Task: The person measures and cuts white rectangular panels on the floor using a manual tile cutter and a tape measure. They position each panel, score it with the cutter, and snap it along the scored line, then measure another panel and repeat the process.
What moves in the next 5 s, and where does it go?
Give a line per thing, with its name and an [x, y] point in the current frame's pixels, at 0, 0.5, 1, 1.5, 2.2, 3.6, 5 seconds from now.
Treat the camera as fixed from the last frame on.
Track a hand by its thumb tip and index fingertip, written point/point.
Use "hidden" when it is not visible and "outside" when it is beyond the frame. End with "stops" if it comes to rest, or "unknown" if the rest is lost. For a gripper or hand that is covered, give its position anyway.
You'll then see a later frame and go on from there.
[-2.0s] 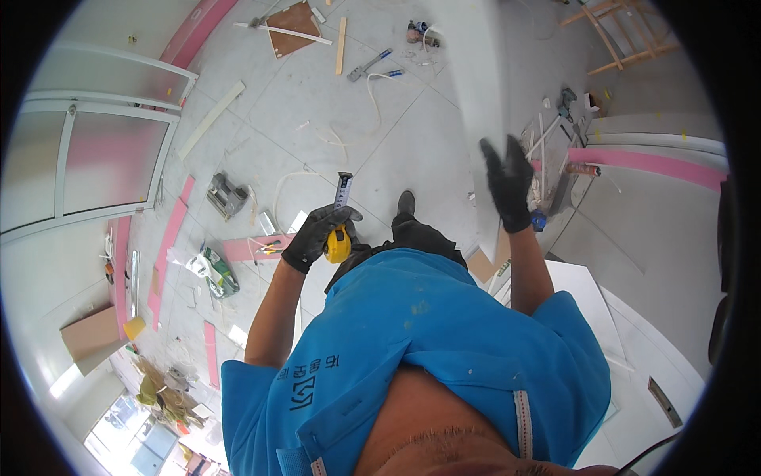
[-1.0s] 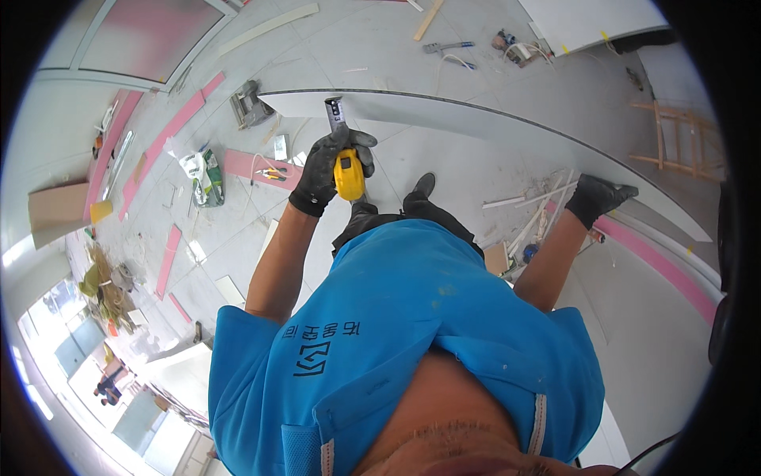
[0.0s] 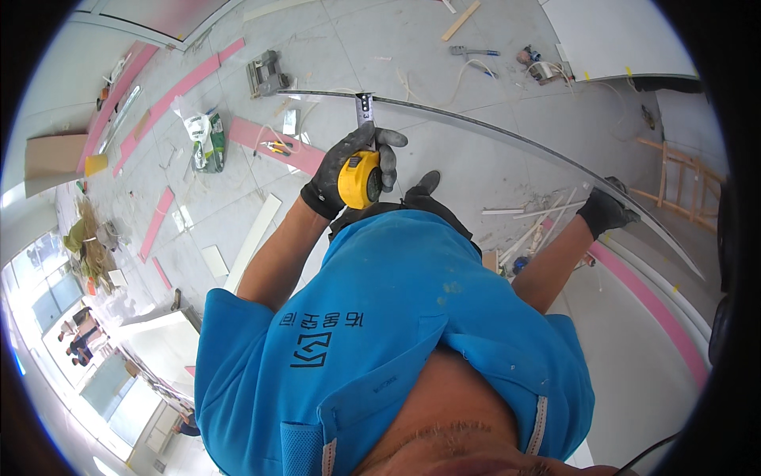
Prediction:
yellow tape measure: [359, 180] [351, 193] [353, 188] [270, 174] [294, 177] hidden [687, 102]
long white panel strip: [505, 134] [506, 139] [505, 139] [476, 153] [518, 163] [615, 130] [644, 90]
left hand: [360, 123]/[400, 142] [353, 128]/[398, 162] [347, 137]/[377, 148] [270, 143]/[273, 141] [306, 133]/[309, 157] [581, 68]/[574, 58] [690, 114]/[686, 111]
right hand: [638, 217]/[627, 204] [642, 212]/[632, 207] [638, 212]/[627, 196] [577, 200]/[588, 198] [580, 177]/[574, 181] [633, 177]/[628, 162] [620, 105]/[619, 101]

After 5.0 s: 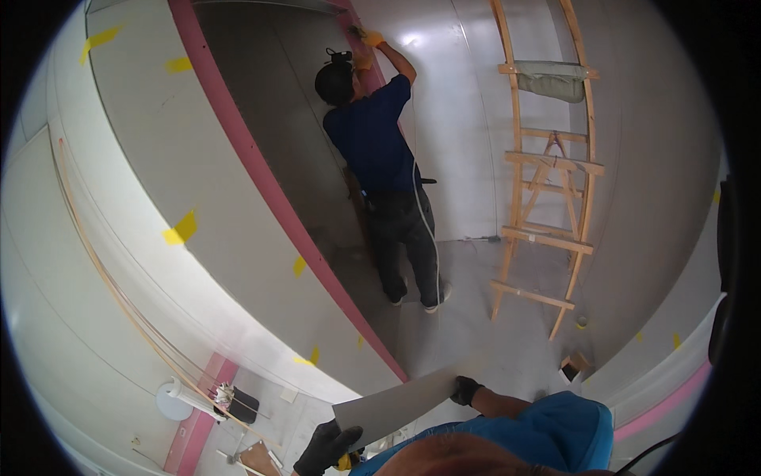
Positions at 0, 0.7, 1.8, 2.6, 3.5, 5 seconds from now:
yellow tape measure: [346, 459] [418, 380] [435, 364] [443, 351] [433, 357] [421, 415]
long white panel strip: [404, 402] [446, 344] [458, 337] [450, 346] [456, 334] [448, 387]
left hand: [380, 436]/[384, 430] [429, 340]/[423, 347] [445, 324]/[438, 331] [448, 321]/[442, 333] [442, 316]/[437, 322] [424, 376]/[423, 385]
right hand: [453, 377]/[448, 377] [472, 339]/[469, 346] [475, 342]/[472, 346] [474, 346]/[470, 350] [477, 333]/[472, 343] [483, 355]/[487, 363]

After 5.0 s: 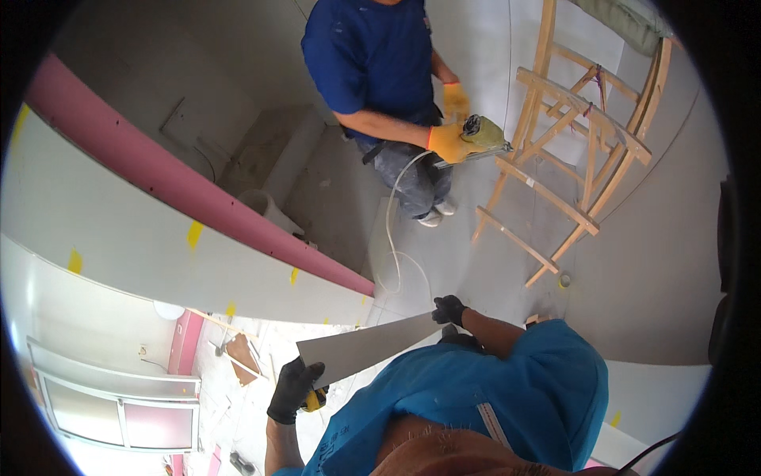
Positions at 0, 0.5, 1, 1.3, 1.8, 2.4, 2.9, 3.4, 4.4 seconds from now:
yellow tape measure: [314, 400] [285, 461] outside outside outside [213, 441] outside outside outside
long white panel strip: [375, 343] [353, 389] [304, 446] [281, 461] [238, 465] [254, 333] [309, 261] [303, 252] hidden
left hand: [321, 364]/[326, 365] [283, 436]/[289, 434] outside outside outside [196, 425]/[204, 417] [304, 474]/outside outside outside
right hand: [432, 298]/[434, 306] [411, 336]/[418, 345] [383, 358]/[392, 362] [393, 359]/[400, 361] [327, 411]/[333, 399] [251, 369]/[245, 355] [282, 247]/[287, 242] [322, 283]/[321, 278] outside

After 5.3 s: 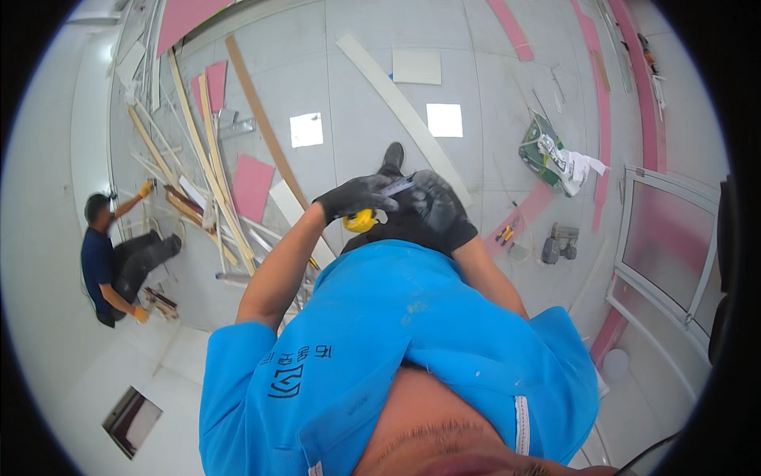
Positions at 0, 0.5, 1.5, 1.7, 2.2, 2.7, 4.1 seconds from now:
yellow tape measure: [360, 219] [301, 169] [326, 90] stops
left hand: [393, 203]/[391, 184] [322, 164]/[322, 168] [339, 77]/[336, 91] stops
right hand: [427, 177]/[418, 176] [400, 208]/[408, 209] [383, 117]/[399, 100] [386, 116]/[400, 99] stops

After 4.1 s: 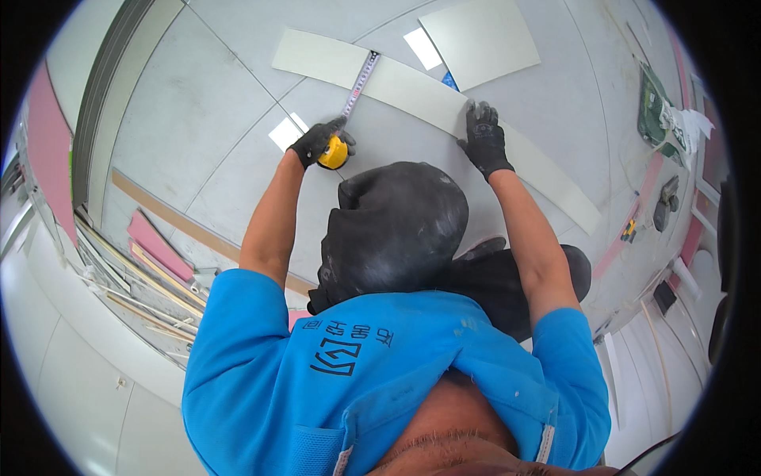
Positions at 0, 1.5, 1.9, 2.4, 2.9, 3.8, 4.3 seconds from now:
yellow tape measure: [333, 152] [332, 136] [477, 304] [461, 250] [389, 137] [285, 78] [267, 68]
left hand: [342, 118]/[346, 133] [324, 92]/[351, 106] [478, 252]/[496, 252] [498, 234]/[476, 244] [415, 144]/[397, 144] [325, 76]/[304, 72] [299, 60]/[273, 59]
right hand: [460, 137]/[471, 100] [450, 177]/[470, 146] [447, 157]/[471, 127] [504, 230]/[489, 216] [521, 261]/[513, 265] [504, 234]/[520, 230] [509, 233]/[523, 229]

